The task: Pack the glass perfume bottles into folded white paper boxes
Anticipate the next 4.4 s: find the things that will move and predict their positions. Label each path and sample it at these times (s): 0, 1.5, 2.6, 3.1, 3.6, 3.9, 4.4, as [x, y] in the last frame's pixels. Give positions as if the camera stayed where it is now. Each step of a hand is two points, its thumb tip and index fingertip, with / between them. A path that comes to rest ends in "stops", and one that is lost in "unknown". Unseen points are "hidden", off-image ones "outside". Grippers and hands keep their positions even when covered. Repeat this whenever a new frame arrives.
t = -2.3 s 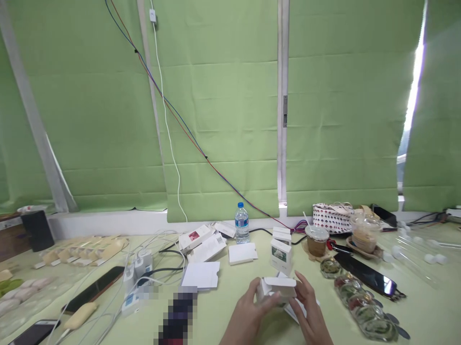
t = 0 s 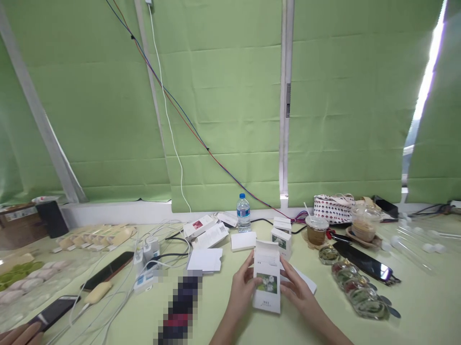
white perfume box with flower print: [267, 282] [241, 285] [266, 268] [275, 277] [277, 280] [275, 280] [274, 282]
plain white cardboard insert: [305, 283] [296, 277] [308, 280] stops
left hand: [262, 278]/[255, 249] [262, 279]/[257, 266] [261, 287]/[259, 254] [263, 291]/[262, 255] [264, 295]/[274, 268] [261, 294]/[274, 265] [260, 289]/[272, 263]
right hand: [284, 283]/[280, 256] [307, 261]/[300, 260] [292, 274]/[285, 268] [294, 272]/[284, 270] [283, 282]/[283, 266] [289, 280]/[277, 260] [283, 284]/[277, 262]

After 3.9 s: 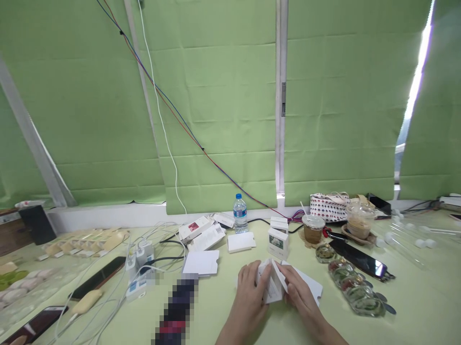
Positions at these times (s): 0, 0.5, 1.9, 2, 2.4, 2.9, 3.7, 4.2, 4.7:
white perfume box with flower print: [272, 283] [271, 284] [247, 269] [248, 270] [265, 282] [252, 289] [252, 282] [236, 272] [237, 274]
plain white cardboard insert: [310, 286] [310, 286] [310, 286] [310, 286] [310, 286] [310, 286] [310, 286] [290, 290] [288, 292]
left hand: [259, 297]/[271, 267] [257, 292]/[269, 265] [265, 286]/[274, 278] [272, 296]/[279, 289] [272, 325]/[284, 323] [264, 316]/[244, 263] [263, 294]/[244, 270] [245, 278]/[218, 258] [279, 319]/[285, 303]
right hand: [287, 283]/[275, 262] [281, 286]/[274, 264] [288, 279]/[277, 261] [289, 269]/[279, 257] [274, 277]/[268, 273] [277, 282]/[268, 273] [271, 307]/[262, 278] [293, 287]/[290, 260] [297, 294]/[286, 272]

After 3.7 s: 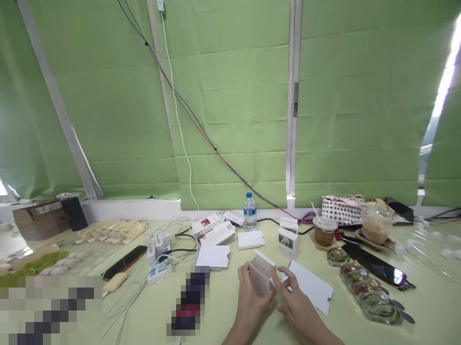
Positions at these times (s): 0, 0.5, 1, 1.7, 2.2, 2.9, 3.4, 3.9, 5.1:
white perfume box with flower print: [261, 276] [246, 265] stops
plain white cardboard insert: [310, 287] [299, 281] [296, 282] [297, 277] [299, 272] [293, 265] [281, 277] [288, 279] [288, 285]
left hand: [272, 287]/[253, 264] [254, 271]/[229, 251] [287, 313]/[293, 299] [285, 299]/[287, 276] [286, 302]/[292, 282] [293, 293]/[273, 263] [289, 288]/[277, 261] [281, 274]/[271, 258] [277, 275]/[275, 268]
right hand: [279, 301]/[271, 273] [302, 285]/[299, 258] [305, 292]/[294, 270] [314, 275]/[292, 256] [309, 277]/[297, 264] [295, 273]/[290, 256] [297, 306]/[279, 260] [303, 293]/[283, 264] [290, 293]/[275, 277]

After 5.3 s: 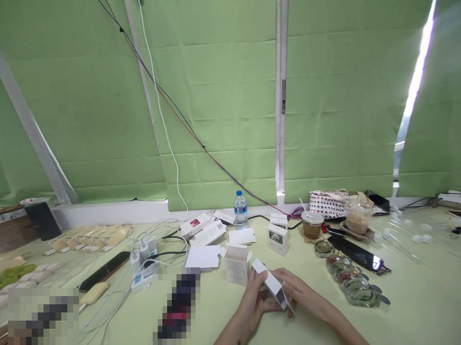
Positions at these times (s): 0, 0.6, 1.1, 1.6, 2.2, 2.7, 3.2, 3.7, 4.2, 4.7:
white perfume box with flower print: [238, 265] [238, 265] [238, 265] [238, 265] [238, 265] [239, 267] [241, 269] [242, 269] [238, 270] [248, 277]
plain white cardboard insert: [272, 286] [283, 317] [288, 293] [287, 300] [284, 297] [234, 247] [241, 253] [240, 250] [239, 259] [246, 265]
left hand: [264, 270]/[267, 267] [269, 273]/[282, 301] [230, 267]/[228, 259] [274, 293]/[282, 299] [258, 292]/[262, 281] unknown
right hand: [280, 283]/[266, 271] [290, 311]/[284, 312] [291, 271]/[290, 277] [295, 305]/[291, 289] [296, 286]/[297, 298] [250, 238]/[247, 247] [260, 249]/[247, 252] [258, 252]/[246, 255] [255, 266]/[244, 266] [259, 263]/[252, 266]

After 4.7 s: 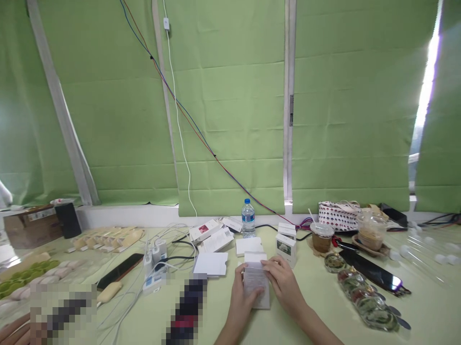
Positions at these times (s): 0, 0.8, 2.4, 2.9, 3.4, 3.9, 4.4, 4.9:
white perfume box with flower print: [256, 286] [262, 286] [272, 287] [281, 286] [289, 284] [283, 281] stops
plain white cardboard insert: [255, 273] [261, 273] [271, 277] hidden hidden hidden hidden hidden
green glass perfume bottle: [381, 321] [381, 321] [381, 321] [381, 321] [381, 321] [381, 321] [381, 321] [378, 311]
left hand: [257, 290]/[247, 268] [256, 297]/[248, 269] [270, 313]/[268, 292] [267, 307]/[263, 286] [288, 322]/[280, 311] [253, 283]/[252, 276] outside outside
right hand: [269, 271]/[261, 274] [277, 277]/[268, 281] [278, 278]/[275, 285] unknown

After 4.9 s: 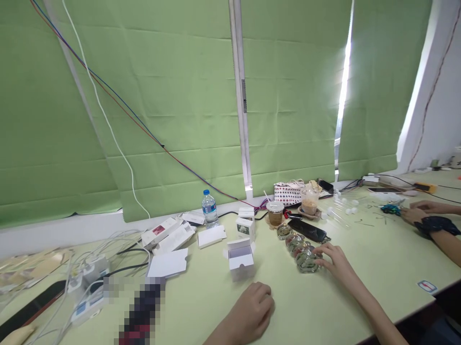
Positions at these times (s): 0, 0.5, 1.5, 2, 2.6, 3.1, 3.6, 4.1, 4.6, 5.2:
green glass perfume bottle: [308, 265] [291, 268] [271, 244] stops
green glass perfume bottle: [305, 254] [296, 245] [284, 257] [281, 262] [276, 280] [272, 287] [272, 287] [272, 287] [271, 290] [270, 291]
small gold bottle cap: [322, 267] [322, 267] [322, 267] [322, 267] [318, 274] [300, 283] [310, 278] stops
left hand: [268, 309]/[277, 313] [286, 280]/[285, 261] [269, 252]/[267, 240] [276, 275]/[272, 250] [271, 288]/[274, 273] [268, 291]/[274, 277] [268, 290]/[273, 276] [267, 289]/[275, 274] [268, 290]/[275, 277] [266, 298]/[272, 281]
right hand: [313, 257]/[313, 255] [308, 245]/[303, 247] [287, 244]/[287, 247] [307, 233]/[306, 240] [315, 276]/[316, 277] [299, 289]/[297, 289] [297, 290]/[297, 289] [277, 270]/[272, 271] [276, 277]/[269, 277] [277, 278]/[272, 269]

